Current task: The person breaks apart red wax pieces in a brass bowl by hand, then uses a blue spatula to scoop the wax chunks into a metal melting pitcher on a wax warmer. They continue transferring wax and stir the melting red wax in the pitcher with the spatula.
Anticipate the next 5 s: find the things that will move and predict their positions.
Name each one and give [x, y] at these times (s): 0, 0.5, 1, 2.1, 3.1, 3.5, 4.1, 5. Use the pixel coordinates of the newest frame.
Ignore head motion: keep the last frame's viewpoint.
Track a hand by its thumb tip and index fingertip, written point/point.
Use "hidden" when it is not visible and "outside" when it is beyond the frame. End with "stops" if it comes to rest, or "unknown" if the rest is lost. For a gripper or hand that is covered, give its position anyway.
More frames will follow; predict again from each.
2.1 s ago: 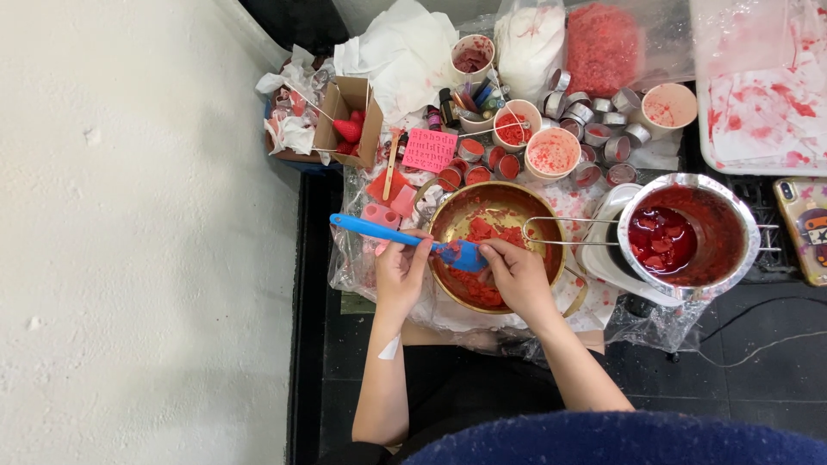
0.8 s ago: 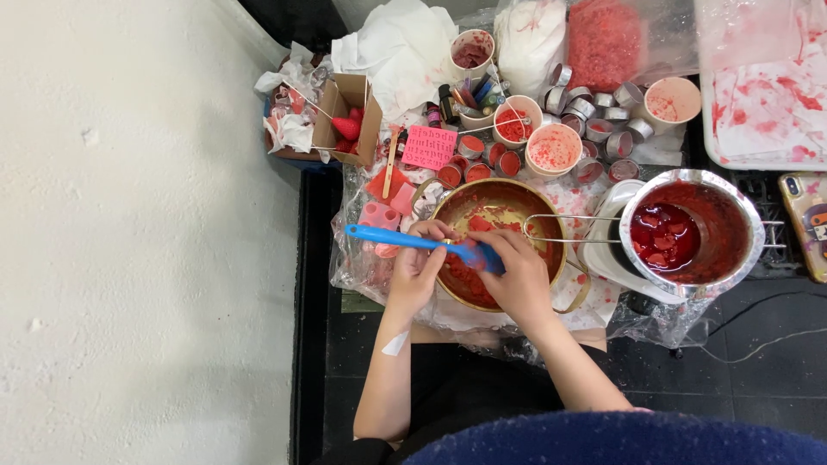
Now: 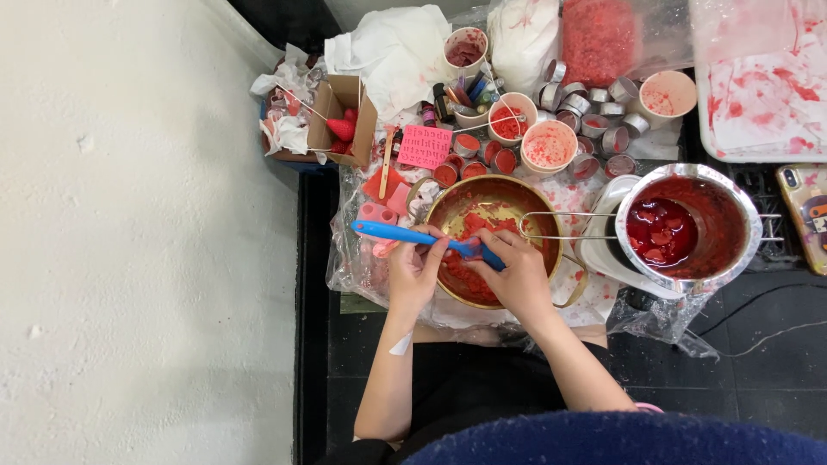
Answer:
blue silicone spatula: [428, 240] [426, 242] [415, 242] [416, 235] [424, 233] [412, 227] [423, 227] [401, 225]
left hand: [445, 241]/[442, 235] [439, 245]/[438, 238] [432, 244]/[429, 237] [436, 238]/[434, 228] [442, 235]/[435, 229] [434, 227]/[427, 223] [440, 231]/[433, 225] [415, 226]/[413, 219]
right hand: [469, 263]/[477, 230] [466, 262]/[473, 241] [470, 258]/[467, 233] [457, 265]/[465, 231] [458, 263]/[469, 238] [469, 256]/[470, 244] [462, 263]/[479, 249] [472, 251]/[471, 234]

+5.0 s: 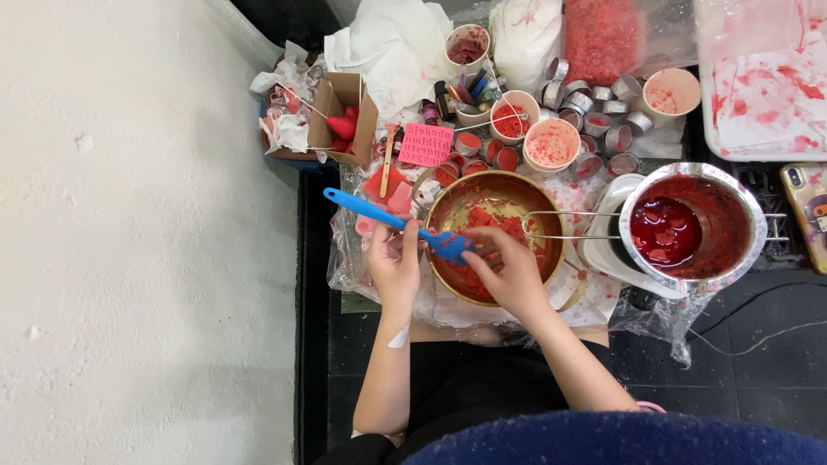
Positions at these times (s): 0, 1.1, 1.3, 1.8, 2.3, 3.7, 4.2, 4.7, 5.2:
blue silicone spatula: [399, 223] [421, 230] [429, 227] [412, 224] [428, 232] [434, 236] [394, 230] [402, 232] [393, 231]
left hand: [414, 225]/[411, 218] [430, 235]/[441, 223] [439, 237]/[449, 226] [422, 230]/[430, 218] [441, 237]/[447, 225] [445, 245]/[454, 232] [403, 235]/[413, 222] [409, 235]/[418, 224] [400, 234]/[410, 223]
right hand: [471, 250]/[470, 232] [459, 257]/[461, 236] [465, 256]/[466, 244] [462, 259]/[466, 249] [464, 253]/[472, 232] [472, 249]/[468, 241] [471, 249]/[465, 229] [466, 258]/[464, 240] [482, 252]/[461, 233]

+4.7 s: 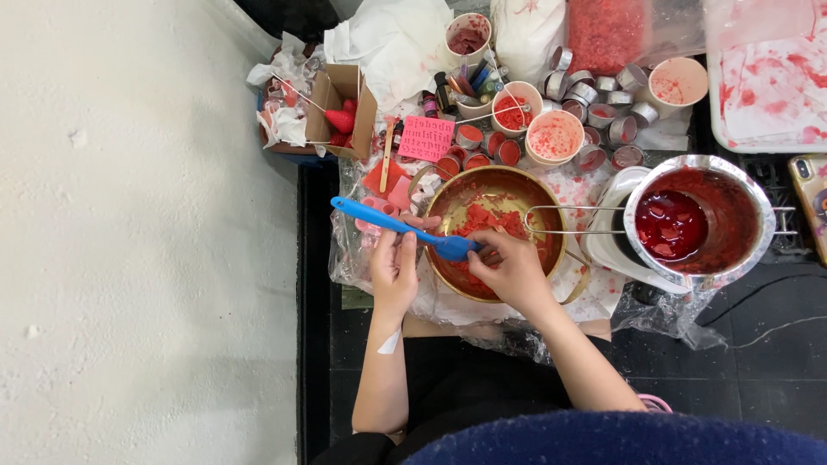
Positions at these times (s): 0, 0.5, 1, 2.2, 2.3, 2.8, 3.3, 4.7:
left hand: [412, 233]/[421, 221] [402, 231]/[413, 220] [410, 234]/[421, 222] [392, 223]/[403, 228] [399, 225]/[411, 231] [409, 223]/[421, 232] [387, 227]/[399, 234] [395, 214]/[405, 217]
right hand: [470, 256]/[468, 238] [486, 250]/[465, 230] [466, 255]/[465, 243] [463, 252]/[462, 222] [454, 257]/[456, 231] [468, 236]/[467, 241] [469, 237]/[467, 229] [453, 250]/[457, 234]

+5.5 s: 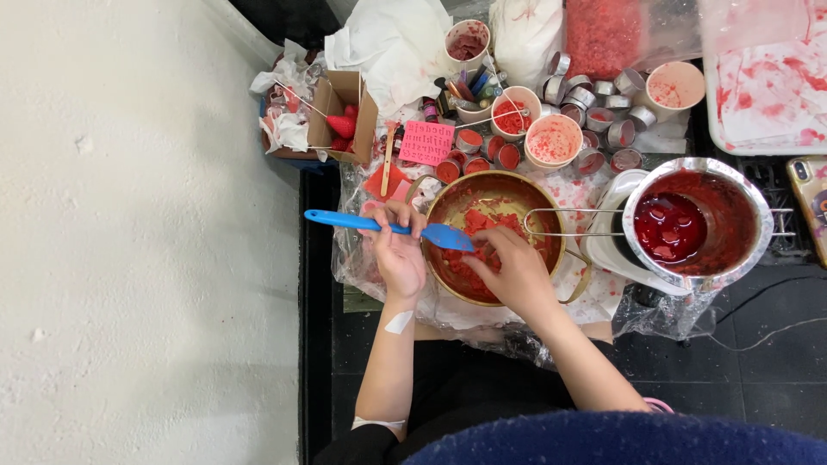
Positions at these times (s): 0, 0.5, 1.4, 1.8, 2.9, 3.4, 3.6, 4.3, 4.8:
blue silicone spatula: [390, 229] [388, 228] [389, 230] [392, 232] [388, 233] [388, 232] [385, 232] [384, 245] [388, 248]
left hand: [383, 222]/[387, 224] [394, 223]/[386, 221] [404, 229]/[391, 228] [407, 232]/[392, 231] [397, 225]/[385, 226] [401, 227]/[388, 226] [397, 231]/[385, 230] [366, 242]/[386, 250] [362, 241]/[384, 250]
right hand: [468, 259]/[476, 241] [470, 260]/[465, 248] [465, 256]/[465, 245] [478, 244]/[471, 223] [466, 265]/[458, 239] [465, 263]/[471, 253] [471, 265]/[479, 254] [479, 251]/[473, 240] [466, 269]/[467, 254]

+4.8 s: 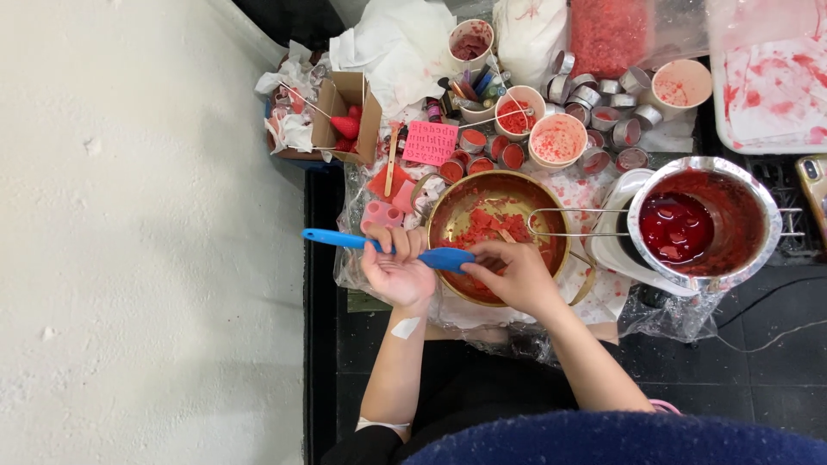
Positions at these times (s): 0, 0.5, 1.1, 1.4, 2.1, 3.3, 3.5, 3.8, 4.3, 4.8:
blue silicone spatula: [389, 248] [390, 240] [385, 224] [396, 224] [389, 225] [398, 226] [393, 225] [389, 222] [406, 218] [403, 221]
left hand: [363, 241]/[385, 250] [373, 234]/[390, 241] [383, 220]/[379, 201] [386, 218]/[383, 201] [378, 217]/[378, 201] [397, 221]/[398, 203] [394, 219]/[394, 201] [390, 215]/[390, 201] [401, 218]/[395, 202] [398, 217]/[384, 199]
right hand: [467, 269]/[468, 254] [480, 255]/[471, 243] [471, 259]/[481, 252] [468, 250]/[478, 227] [465, 263]/[475, 240] [469, 258]/[462, 250] [484, 263]/[461, 243] [477, 256]/[479, 247] [483, 256]/[480, 245] [475, 251]/[476, 243]

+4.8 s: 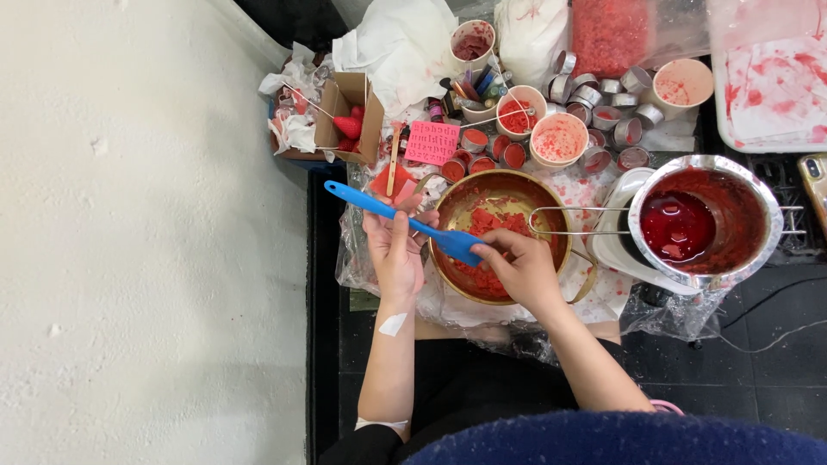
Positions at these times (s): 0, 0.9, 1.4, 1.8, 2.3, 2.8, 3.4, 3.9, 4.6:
blue silicone spatula: [406, 220] [398, 217] [398, 219] [398, 212] [391, 228] [401, 228] [376, 232] [384, 234] [459, 227]
left hand: [401, 215]/[387, 197] [392, 212]/[380, 197] [393, 215]/[380, 200] [393, 209]/[383, 193] [382, 229]/[378, 225] [391, 227]/[385, 221] [367, 232]/[362, 227] [391, 232]/[384, 228] [442, 290]/[431, 271]
right hand: [477, 249]/[478, 242] [474, 250]/[472, 244] [461, 262]/[469, 247] [476, 266]/[485, 265] [462, 262]/[473, 225] [470, 266]/[459, 257] [481, 253]/[474, 246] [472, 249]/[472, 226] [458, 233]/[454, 218]

